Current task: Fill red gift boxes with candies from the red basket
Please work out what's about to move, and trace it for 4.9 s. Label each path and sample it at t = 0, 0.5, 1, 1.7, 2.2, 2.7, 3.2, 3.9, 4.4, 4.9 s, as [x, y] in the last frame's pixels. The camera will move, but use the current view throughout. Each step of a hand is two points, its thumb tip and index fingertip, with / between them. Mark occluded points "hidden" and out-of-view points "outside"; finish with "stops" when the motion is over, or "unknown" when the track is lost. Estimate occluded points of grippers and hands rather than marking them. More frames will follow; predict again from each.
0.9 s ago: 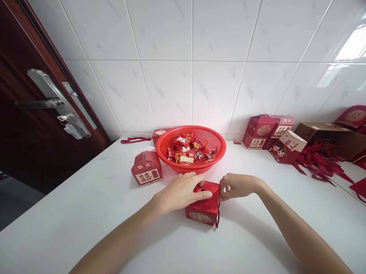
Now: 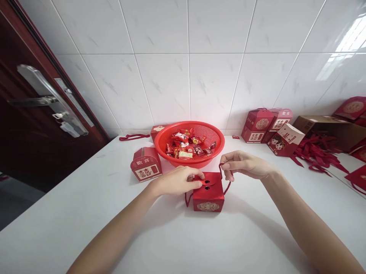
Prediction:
red gift box with ribbon handles and gold emblem: [208, 193] [211, 187] [215, 183] [216, 187] [262, 149] [262, 144] [258, 142] [262, 142] stops
pinkish-red gift box with white interior: [146, 164] [146, 164] [146, 164] [146, 164] [146, 164] [146, 164] [146, 164] [146, 164] [157, 173] [169, 183]
left hand: [203, 185]/[204, 183] [201, 179]/[203, 164] [202, 169]/[208, 148] [211, 173]/[213, 157] [202, 162]/[202, 160] [202, 164]/[201, 163] [202, 164]/[202, 164] [194, 159]/[198, 160] unknown
right hand: [222, 169]/[224, 171] [227, 162]/[223, 163] [222, 165]/[219, 162] [220, 165]/[216, 163] [267, 131]/[268, 131] [263, 136]/[262, 134] [256, 133]/[257, 134] [237, 124]/[235, 123] [196, 144]/[195, 145] [189, 173]/[184, 176]

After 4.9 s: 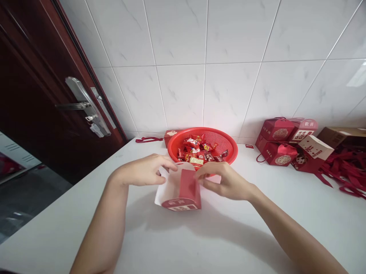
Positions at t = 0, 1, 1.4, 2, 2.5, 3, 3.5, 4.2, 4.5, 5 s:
pinkish-red gift box with white interior: [180, 190] [209, 204] [209, 200] stops
left hand: [162, 180]/[180, 175] [192, 207]/[194, 190] [193, 184]/[194, 178] [193, 171]/[197, 164] [196, 171]/[205, 164] [202, 160]/[211, 153] [208, 149]/[209, 143] [209, 143]/[200, 145] [210, 149]/[200, 148] [214, 158]/[207, 155]
right hand: [202, 182]/[196, 185] [227, 213]/[223, 197] [227, 191]/[218, 177] [215, 148]/[213, 149] [210, 150]/[211, 152] [211, 152]/[209, 146] [212, 146]/[213, 148] [211, 146]/[214, 148] [214, 145]/[214, 141] [216, 143]/[214, 141]

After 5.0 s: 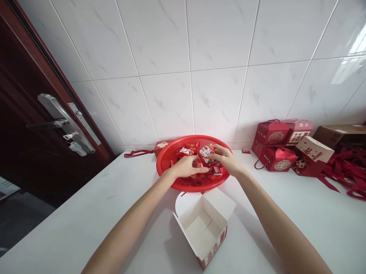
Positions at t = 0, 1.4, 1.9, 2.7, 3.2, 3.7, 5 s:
large red snack packet with cartoon print: [206, 151] [207, 147] [211, 144] [210, 144] [214, 144] stops
left hand: [208, 171]/[201, 167] [175, 179]/[178, 172] [184, 163]/[187, 163] [188, 155]/[191, 155] [204, 171]/[206, 165] [200, 173]/[209, 167] [201, 163]/[206, 161]
right hand: [208, 155]/[207, 151] [211, 154]/[216, 148] [212, 152]/[214, 145] [211, 148]/[212, 146] [213, 148]/[216, 145] stops

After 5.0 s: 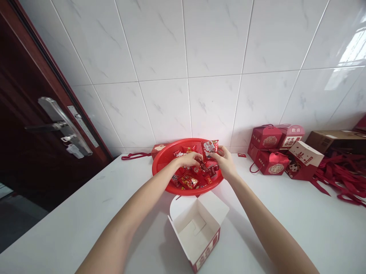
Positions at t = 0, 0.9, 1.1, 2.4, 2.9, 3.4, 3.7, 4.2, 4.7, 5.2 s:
large red snack packet with cartoon print: [210, 148] [211, 148] [210, 148] [216, 146] [216, 146] [215, 146] [216, 146] [218, 146] [215, 147] [218, 145]
small red candy with round white logo: hidden hidden hidden hidden hidden hidden [197, 152] [194, 146] [199, 166] [195, 231]
left hand: [198, 167]/[203, 165] [191, 152]/[195, 155] [190, 156]/[194, 158] [203, 164]/[201, 163] [188, 179]/[189, 176] [199, 162]/[199, 160] [197, 155]/[200, 152] [198, 148]/[196, 140] [205, 168]/[205, 161] [194, 184]/[201, 181]
right hand: [209, 153]/[212, 148] [209, 149]/[210, 148] [209, 150]/[210, 148] [216, 146]/[217, 147] [215, 147]/[216, 146] [215, 147]/[216, 147] [215, 147]/[216, 147] [217, 145]/[219, 147] [216, 145]/[218, 148] [220, 140]/[220, 140]

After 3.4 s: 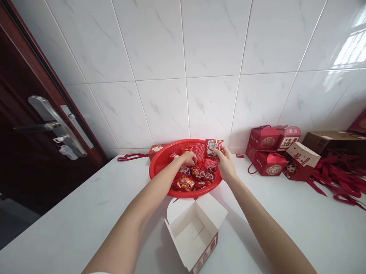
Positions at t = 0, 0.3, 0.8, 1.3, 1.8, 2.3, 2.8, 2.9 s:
large red snack packet with cartoon print: [214, 147] [214, 147] [217, 147] [214, 148] [217, 146] [224, 145] [231, 142] [232, 143]
small red candy with round white logo: hidden [195, 152] [193, 147] [197, 168] [193, 235] stops
dark red candy with white label: hidden hidden hidden hidden [208, 178] [207, 173] [203, 170] [202, 191]
left hand: [197, 163]/[197, 161] [196, 156]/[199, 152] [197, 149]/[195, 141] [203, 169]/[204, 162] [193, 186]/[199, 182] [204, 175]/[207, 173] [209, 167]/[210, 163] [205, 182]/[206, 177]
right hand: [213, 148]/[214, 148] [213, 148]/[214, 147] [215, 146]/[217, 148] [215, 146]/[217, 148] [219, 142]/[219, 141] [227, 140]/[225, 137] [232, 139]/[233, 135] [233, 139]/[234, 136]

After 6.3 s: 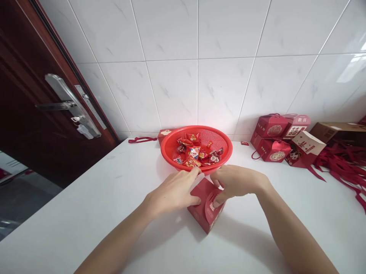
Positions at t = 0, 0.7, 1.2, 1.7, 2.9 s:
pinkish-red gift box with white interior: [206, 205] [209, 204] [207, 205] [218, 203] [305, 164]
left hand: [197, 199]/[197, 185] [207, 208]/[197, 202] [209, 210]/[207, 199] [201, 190]/[200, 182] [202, 172]/[202, 172]
right hand: [213, 209]/[221, 194] [211, 208]/[216, 190] [206, 224]/[211, 196] [217, 206]/[222, 188] [258, 149]/[263, 144]

